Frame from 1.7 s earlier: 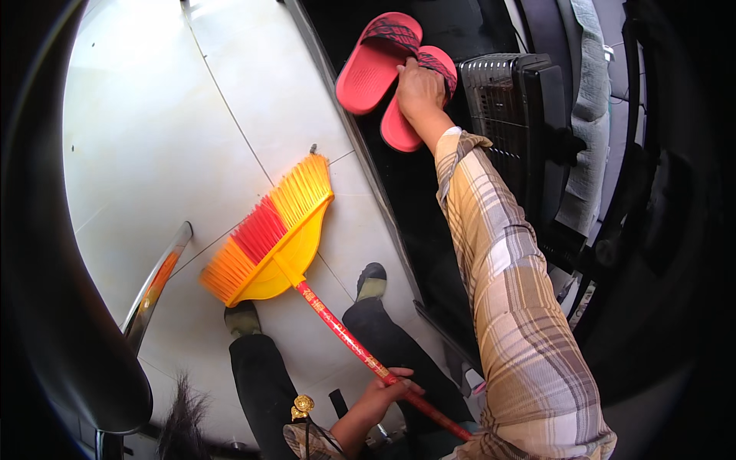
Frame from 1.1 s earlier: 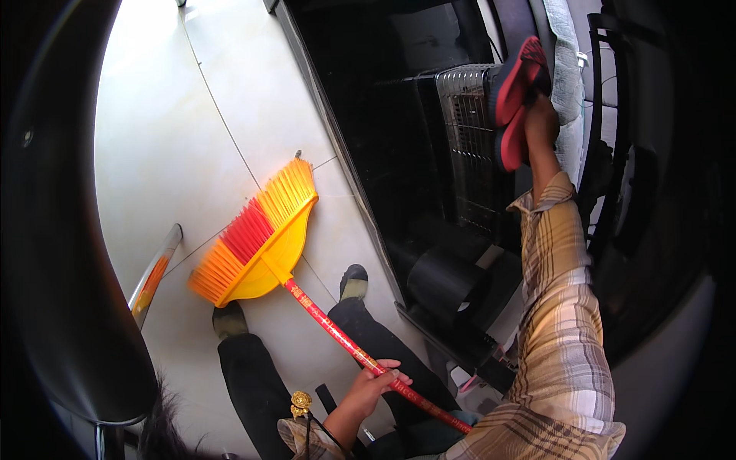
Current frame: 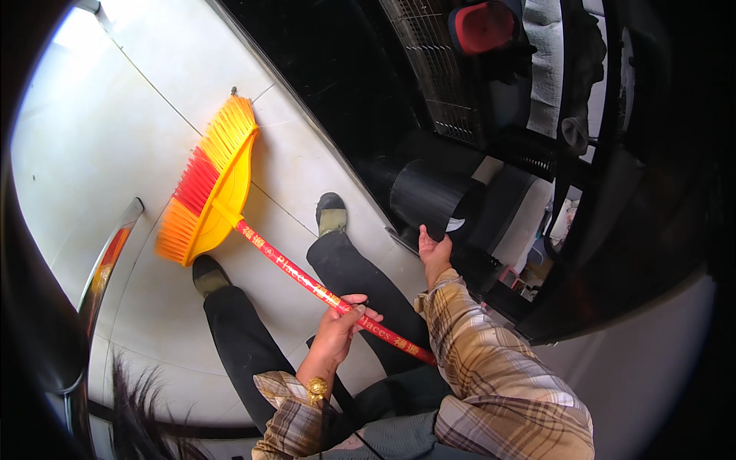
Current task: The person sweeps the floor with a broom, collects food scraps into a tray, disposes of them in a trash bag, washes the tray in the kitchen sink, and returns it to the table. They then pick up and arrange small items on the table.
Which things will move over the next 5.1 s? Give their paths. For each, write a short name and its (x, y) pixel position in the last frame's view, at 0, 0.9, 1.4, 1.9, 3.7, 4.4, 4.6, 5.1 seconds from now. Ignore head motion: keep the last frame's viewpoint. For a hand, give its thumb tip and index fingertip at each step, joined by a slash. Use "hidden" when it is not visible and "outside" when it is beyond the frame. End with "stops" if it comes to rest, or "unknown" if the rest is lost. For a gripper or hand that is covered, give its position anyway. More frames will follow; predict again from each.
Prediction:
yellow broom with red handle: (270, 252) (263, 245) (286, 265) (455, 259) (428, 383) (463, 326) (508, 344) (533, 340)
black waste bin: (435, 199) (378, 74) (378, 74) (378, 74) (378, 74) hidden hidden hidden
left hand: (361, 306)/(364, 298) (353, 300)/(357, 293) (336, 328)/(344, 316) (240, 384)/(244, 372) (266, 434)/(259, 423) (195, 412)/(185, 387) (186, 361)/(176, 341) (599, 306)/(546, 269)
right hand: (446, 231)/(430, 226) (386, 128)/(365, 130) (399, 367)/(397, 344) (466, 343)/(465, 328) (444, 374)/(444, 377) (464, 318)/(462, 316) (496, 343)/(494, 333) (590, 269)/(589, 262)

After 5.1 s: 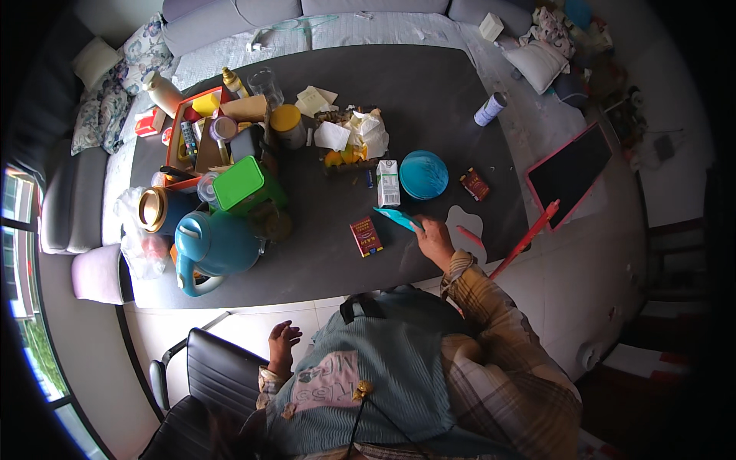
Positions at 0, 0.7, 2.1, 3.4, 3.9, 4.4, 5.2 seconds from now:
teal wet wipes pack: (398, 217) (421, 259) hidden hidden (468, 323) stops
dark red cigarette box: (366, 237) (366, 237) (325, 279) (308, 282) (319, 242) (335, 210) (384, 257)
glass tray of food scraps: (351, 141) (351, 141) (351, 140) (380, 135) (411, 250) (429, 283) (473, 378)
left hand: (288, 326)/(291, 322) (399, 262)/(394, 259) (332, 286)/(323, 271) (326, 287)/(308, 278) (329, 259)/(316, 237) (324, 219)/(313, 202) (432, 297)/(439, 289)
right hand: (413, 227)/(413, 221) (445, 260)/(442, 261) (382, 130)/(383, 127) (413, 135)/(407, 130) (439, 262)/(436, 253) (441, 305)/(439, 302) (468, 395)/(474, 389)

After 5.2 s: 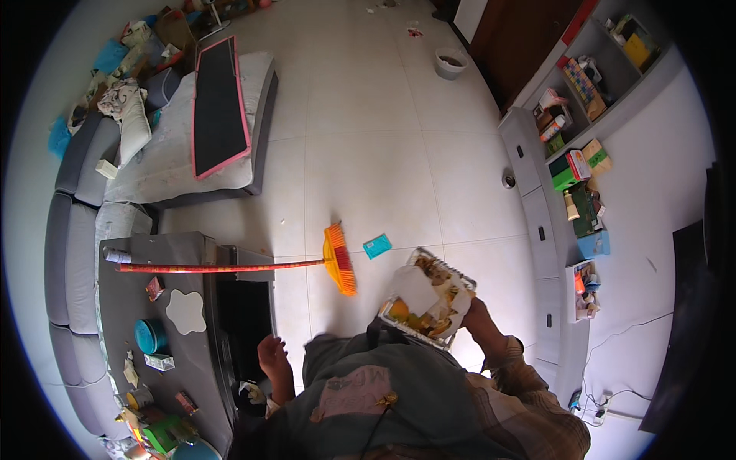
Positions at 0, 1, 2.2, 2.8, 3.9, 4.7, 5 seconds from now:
glass tray of food scraps: (428, 299) (481, 156) (407, 19) outside outside outside outside
left hand: (279, 346)/(270, 337) (351, 137)/(348, 135) (325, 19)/(323, 22) (316, 5)/(314, 8) outside outside outside
right hand: (451, 312)/(450, 297) (494, 159)/(492, 160) (416, 19)/(416, 22) outside outside outside outside

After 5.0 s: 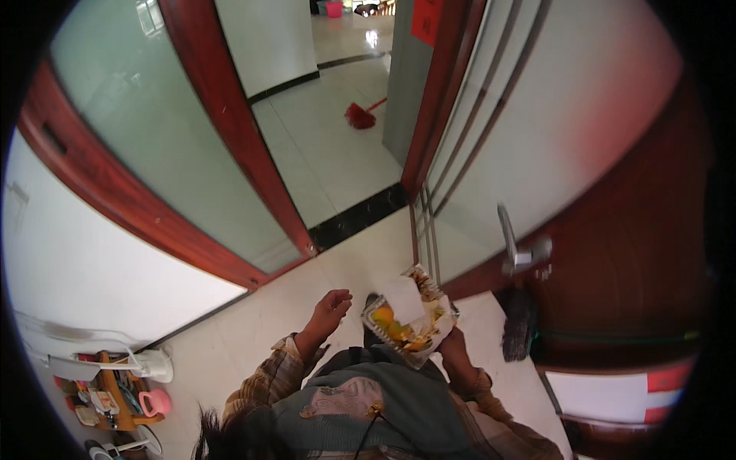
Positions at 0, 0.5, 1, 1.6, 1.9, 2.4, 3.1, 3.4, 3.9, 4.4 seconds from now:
glass tray of food scraps: (411, 315) (390, 198) (412, 125) (362, 84) (373, 72) (389, 70) (386, 43) (389, 38) (377, 27) (380, 18)
left hand: (344, 306)/(344, 297) (313, 208)/(315, 209) (318, 155)/(316, 159) (285, 120)/(283, 125) (282, 79)/(281, 84) (333, 11)/(334, 14) (327, 25)/(327, 28) (349, 19)/(350, 23) (344, 20)/(345, 23) (348, 12)/(349, 15)
right hand: (432, 331)/(429, 325) (412, 212)/(413, 208) (426, 130)/(425, 130) (381, 82)/(377, 85) (386, 72)/(384, 75) (399, 70)/(398, 73) (392, 42)/(392, 45) (394, 36)/(395, 40) (383, 26)/(383, 28) (384, 17)/(385, 19)

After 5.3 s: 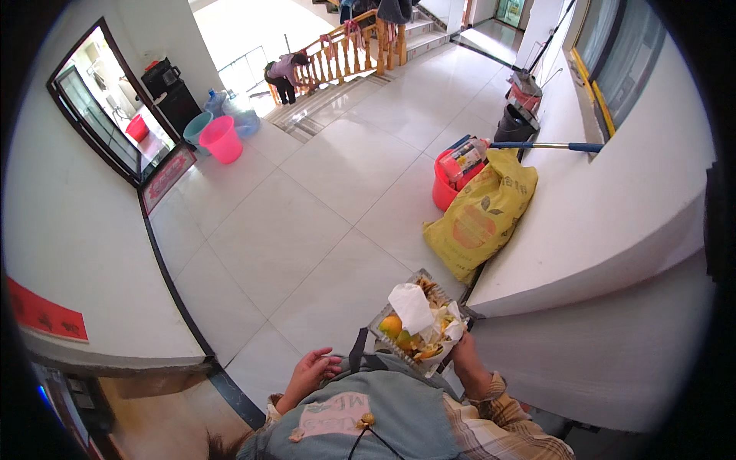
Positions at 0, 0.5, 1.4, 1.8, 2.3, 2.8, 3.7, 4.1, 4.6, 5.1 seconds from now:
glass tray of food scraps: (421, 322) (426, 248) (451, 153) (465, 135) (468, 109) (449, 98) (470, 186) (487, 209) (503, 178) (494, 164)
yellow woven sack: (481, 215) (481, 215) (481, 215) (481, 215) (481, 215) (481, 215) (498, 211) (502, 205) (499, 216) (496, 217)
left hand: (323, 359)/(327, 350) (314, 254)/(318, 251) (371, 129)/(375, 132) (384, 97)/(386, 100) (397, 68)/(399, 73) (404, 69)/(406, 74) (502, 160)/(507, 154) (515, 175)/(527, 173) (504, 192)/(514, 202) (475, 188)/(491, 195)
right hand: (442, 334)/(440, 325) (447, 259)/(445, 257) (463, 164)/(461, 165) (475, 142)/(475, 145) (475, 112)/(476, 116) (453, 102)/(458, 108) (472, 191)/(475, 200) (493, 217)/(491, 225) (512, 182)/(514, 194) (503, 174)/(503, 180)

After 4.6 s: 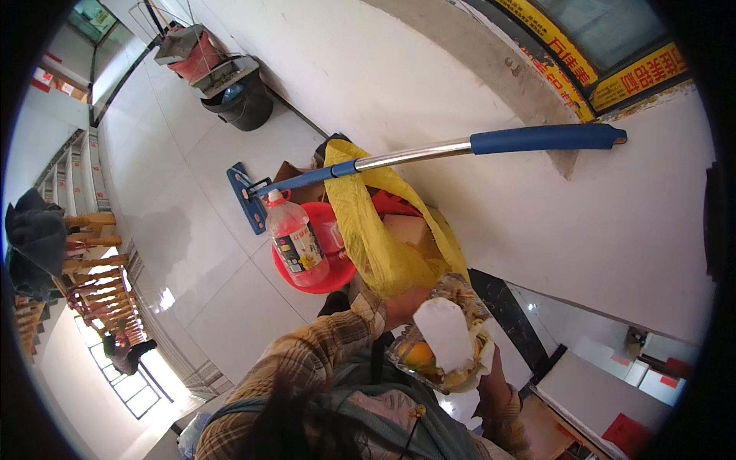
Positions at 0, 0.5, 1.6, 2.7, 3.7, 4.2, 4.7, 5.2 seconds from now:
glass tray of food scraps: (443, 337) (390, 302) (411, 286) (431, 242) (412, 267) (418, 272) (425, 244) (421, 253)
yellow woven sack: (393, 230) (384, 227) (389, 247) (412, 257) (406, 266) (422, 265) (399, 221) (395, 222)
left hand: (441, 315)/(450, 294) (411, 332)/(422, 310) (370, 245)/(357, 232) (380, 316)/(389, 298) (378, 317)/(392, 305) (385, 319)/(392, 302) (414, 303)/(416, 274) (418, 297)/(405, 284)
right hand: (466, 345)/(466, 327) (421, 313)/(418, 301) (435, 303)/(433, 296) (430, 259)/(450, 239) (415, 276)/(426, 271) (414, 286)/(429, 274) (419, 252)/(427, 236) (415, 258)/(429, 249)

